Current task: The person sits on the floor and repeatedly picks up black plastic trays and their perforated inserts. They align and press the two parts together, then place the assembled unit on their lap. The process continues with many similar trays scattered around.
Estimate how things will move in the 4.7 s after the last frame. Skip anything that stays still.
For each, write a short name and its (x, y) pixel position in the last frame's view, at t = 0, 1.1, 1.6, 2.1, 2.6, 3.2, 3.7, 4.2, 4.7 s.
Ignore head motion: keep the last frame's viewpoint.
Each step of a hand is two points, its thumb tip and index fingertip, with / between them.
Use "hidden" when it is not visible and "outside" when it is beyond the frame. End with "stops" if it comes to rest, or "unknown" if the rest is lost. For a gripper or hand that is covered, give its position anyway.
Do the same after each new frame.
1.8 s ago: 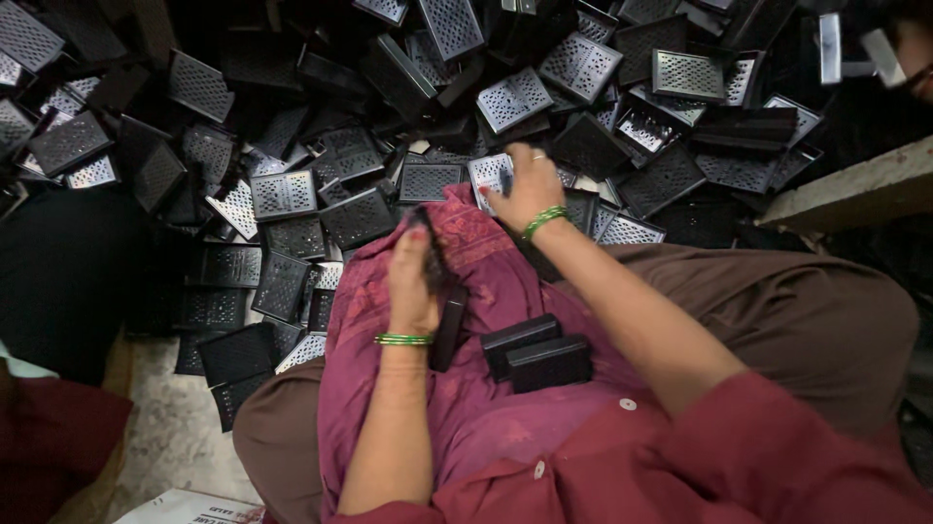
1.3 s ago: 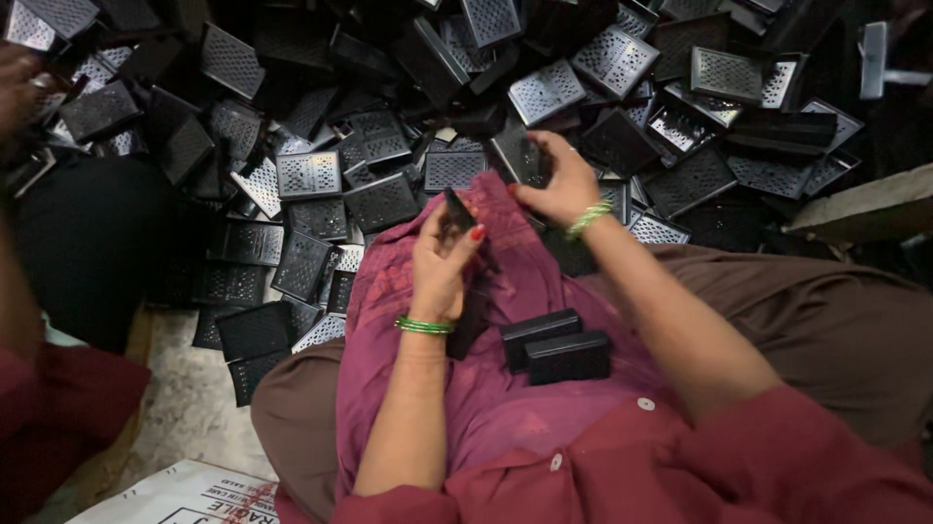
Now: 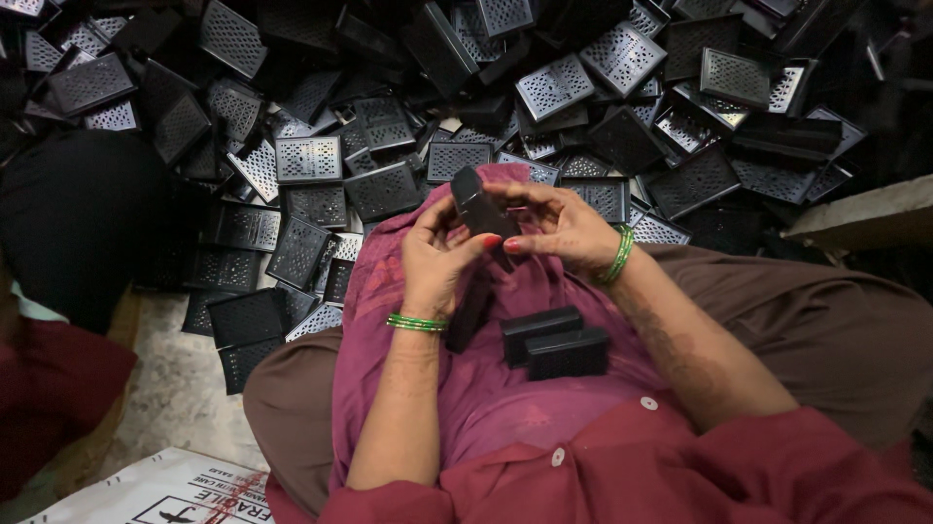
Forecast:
black plastic tray: (475, 208) (443, 223) (470, 238) (496, 300) stops
black perforated insert: (490, 214) (447, 225) (473, 238) (493, 297) stops
black plastic tray: (383, 191) (383, 191) (383, 191) (391, 188) (383, 169) (481, 202) (497, 202) (512, 199) (512, 209)
black perforated insert: (528, 170) (528, 170) (528, 170) (528, 170) (533, 173) (523, 205) (515, 210) stops
left hand: (487, 240)/(463, 194) (391, 208)/(411, 215) (394, 204)/(409, 221) (385, 215)/(365, 158) (412, 188)/(364, 156) (488, 230)/(480, 193) (511, 234)/(504, 191) (498, 212)/(494, 197) (494, 209)/(495, 206)
right hand: (511, 254)/(488, 192) (449, 266)/(449, 249) (501, 268)/(500, 243) (542, 193)/(542, 165) (534, 206)/(534, 162) (528, 239)/(519, 167) (542, 247)/(521, 187) (515, 245)/(532, 178) (518, 239)/(535, 190)

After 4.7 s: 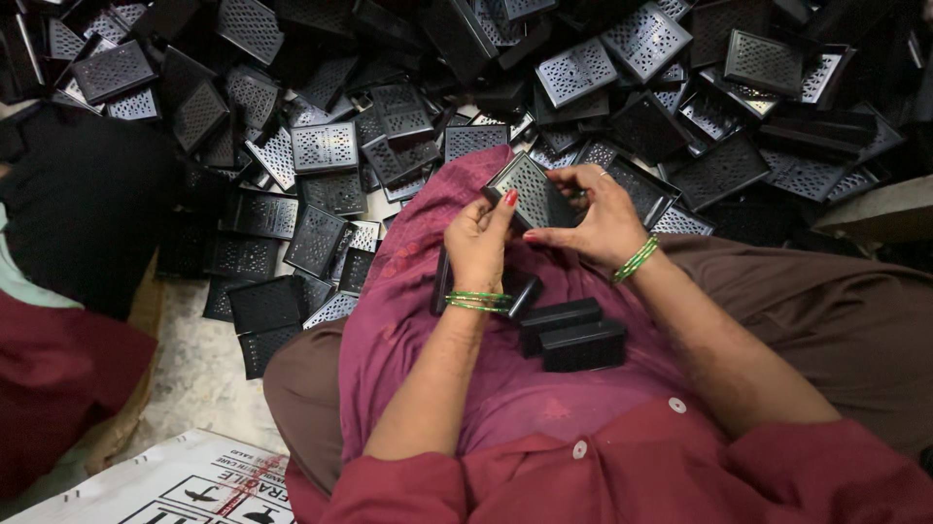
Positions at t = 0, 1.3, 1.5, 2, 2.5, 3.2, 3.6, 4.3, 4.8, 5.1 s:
black plastic tray: (531, 196) (544, 333) stops
black perforated insert: (532, 196) (544, 333) stops
black plastic tray: (401, 156) (401, 156) (401, 156) (404, 126) (490, 198) (477, 177) (455, 166) (504, 172) (504, 176) (513, 184)
black perforated insert: hidden hidden hidden (547, 112) (524, 172) (488, 179) (461, 171) (517, 176) (518, 180) (524, 189)
left hand: (512, 197)/(512, 194) (413, 183)/(375, 142) (415, 183)/(386, 145) (432, 161)/(377, 130) (503, 243)/(492, 197) (499, 218)/(491, 177) (475, 202)/(467, 171) (513, 240)/(510, 182) (516, 244)/(509, 187) (505, 239)/(505, 180)
right hand: (536, 227)/(554, 178) (575, 154)/(572, 127) (565, 162)/(560, 131) (560, 138)/(564, 92) (532, 198)/(542, 156) (507, 193)/(507, 181) (526, 186)/(527, 156) (518, 218)/(517, 137) (508, 225)/(518, 141) (503, 226)/(524, 150)

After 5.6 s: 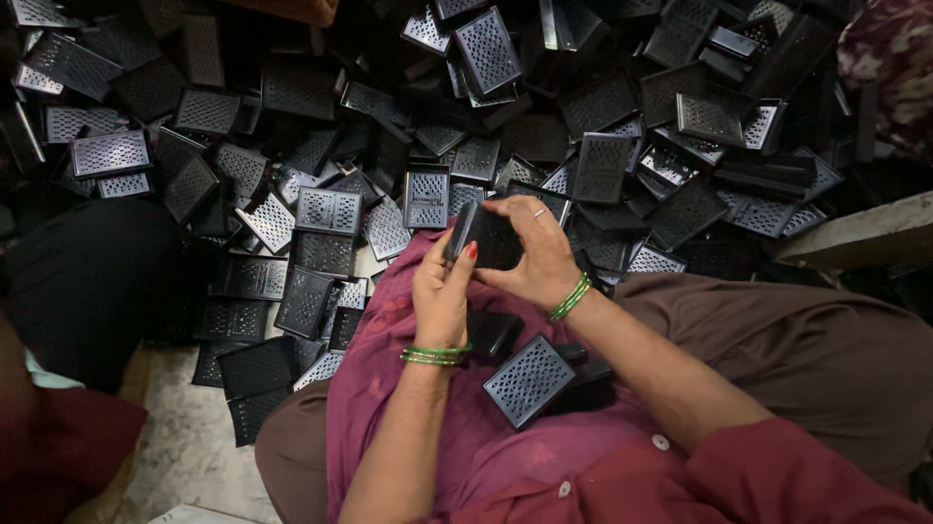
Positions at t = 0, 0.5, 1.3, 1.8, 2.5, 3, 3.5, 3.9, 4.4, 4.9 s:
black plastic tray: (484, 236) (481, 242) (476, 247) (484, 237) (452, 284) (444, 343) stops
black perforated insert: (496, 239) (494, 244) (489, 249) (491, 240) (455, 284) (444, 343) stops
black plastic tray: (539, 201) (539, 201) (539, 201) (539, 201) (539, 201) (526, 211) (418, 245) (382, 235) (380, 227) (413, 241)
small black plastic piece: hidden hidden hidden hidden hidden hidden hidden (433, 140) (457, 155) (446, 238)
left hand: (472, 249)/(465, 224) (471, 283)/(450, 210) (470, 284)/(452, 216) (458, 246)/(458, 229) (432, 243)/(423, 258) (445, 273)/(422, 261) (398, 219)/(404, 213) (381, 212)/(380, 214) (380, 202)/(391, 201) (423, 224)/(406, 195)
right hand: (477, 267)/(491, 205) (491, 287)/(490, 212) (487, 287)/(479, 218) (475, 259)/(496, 208) (457, 290)/(463, 261) (534, 192)/(534, 174) (417, 248)/(414, 232) (439, 153)/(439, 139) (455, 167)/(456, 158) (447, 234)/(446, 230)

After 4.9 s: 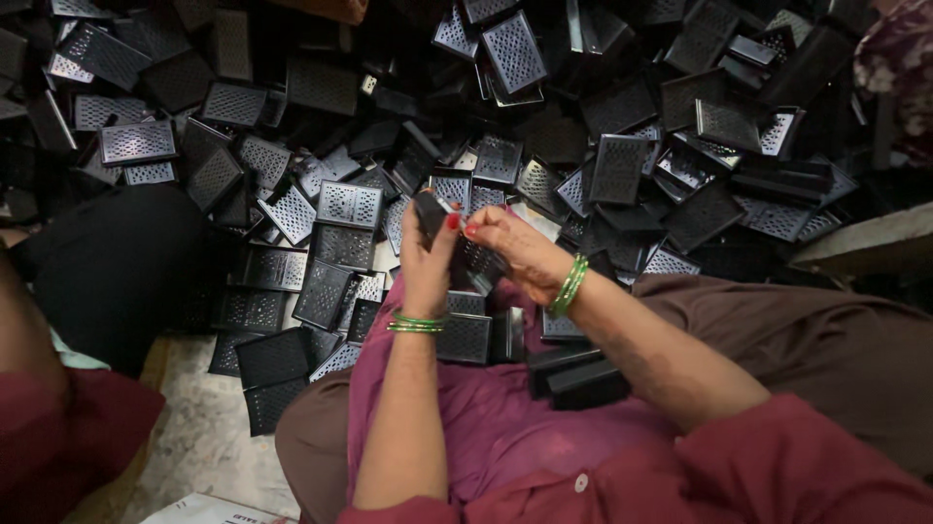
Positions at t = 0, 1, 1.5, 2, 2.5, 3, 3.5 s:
black plastic tray: (563, 323) (563, 323) (563, 323) (563, 323) (555, 301) (623, 341) (576, 385)
black plastic tray: (464, 338) (464, 338) (464, 338) (464, 338) (464, 334) (460, 319) (473, 341)
black perforated insert: (464, 338) (464, 338) (464, 338) (464, 338) (464, 334) (460, 319) (473, 341)
black plastic tray: (442, 233) (456, 222) (443, 229) (541, 247) (540, 276) (618, 323) (575, 381)
assembled black plastic case: (466, 303) (466, 303) (466, 303) (466, 303) (464, 307) (465, 302) (475, 322)
assembled black plastic case: (561, 364) (561, 364) (561, 364) (561, 364) (561, 364) (561, 364) (560, 386)
assembled black plastic case: (588, 384) (588, 384) (588, 384) (588, 384) (588, 384) (588, 384) (575, 403)
left hand: (448, 218)/(430, 191) (428, 219)/(456, 197) (416, 220)/(421, 224) (475, 275)/(463, 257) (450, 360)/(443, 308) (459, 331)/(442, 288) (449, 350)/(449, 305)
right hand: (471, 229)/(469, 225) (448, 249)/(458, 201) (459, 226)/(475, 219) (554, 244)/(555, 240) (540, 272)/(555, 266) (621, 338)/(592, 292) (589, 425)/(536, 342)

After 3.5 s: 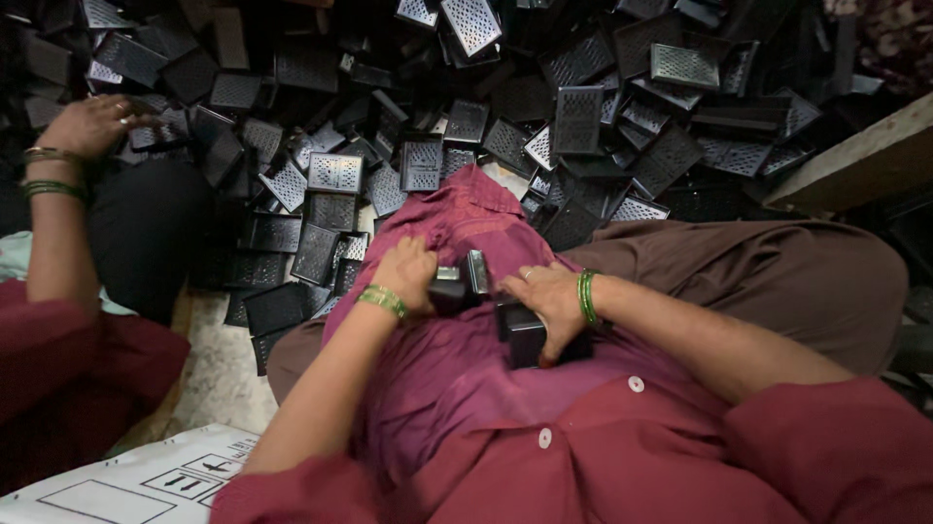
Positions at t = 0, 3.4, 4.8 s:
black perforated plastic tray: (421, 163) (421, 163) (503, 283)
left hand: (430, 302)/(429, 262) (414, 175)/(385, 157) (509, 302)/(484, 253)

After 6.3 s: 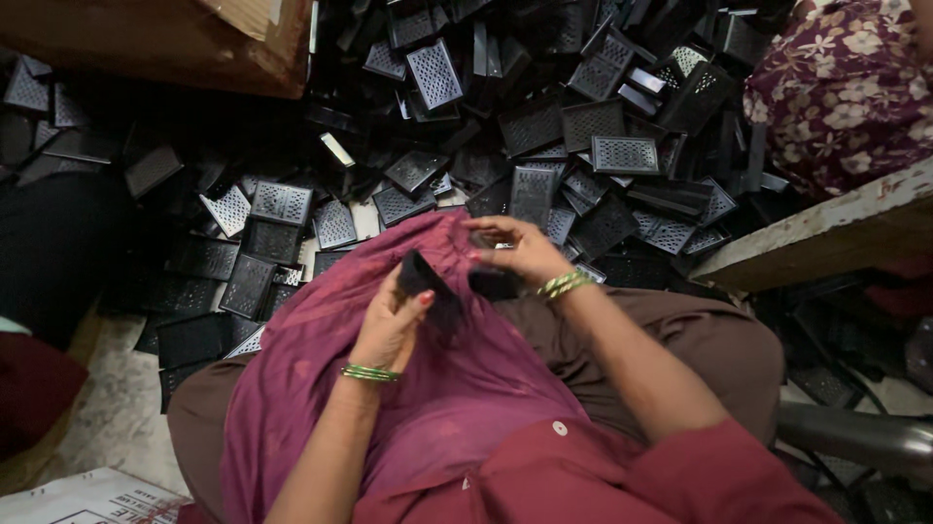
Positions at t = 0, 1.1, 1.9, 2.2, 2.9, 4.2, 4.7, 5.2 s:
black perforated plastic tray: (427, 291) (447, 296) (436, 305) (429, 293) (427, 304) (432, 297) (438, 300) (434, 284)
small black plastic piece: (483, 243) (447, 289) (425, 280) (420, 279) (427, 300) (431, 291) (436, 292) (422, 276)
left hand: (425, 297)/(417, 265) (457, 336)/(449, 287) (415, 297)/(409, 291) (422, 299)/(406, 294) (432, 340)/(418, 274) (435, 326)/(422, 272) (442, 322)/(429, 276) (426, 290)/(423, 273)
right hand: (476, 266)/(464, 232) (429, 336)/(444, 262) (445, 287)/(443, 283) (430, 320)/(438, 263) (445, 351)/(422, 288) (452, 343)/(425, 286) (454, 342)/(431, 293) (429, 320)/(439, 256)

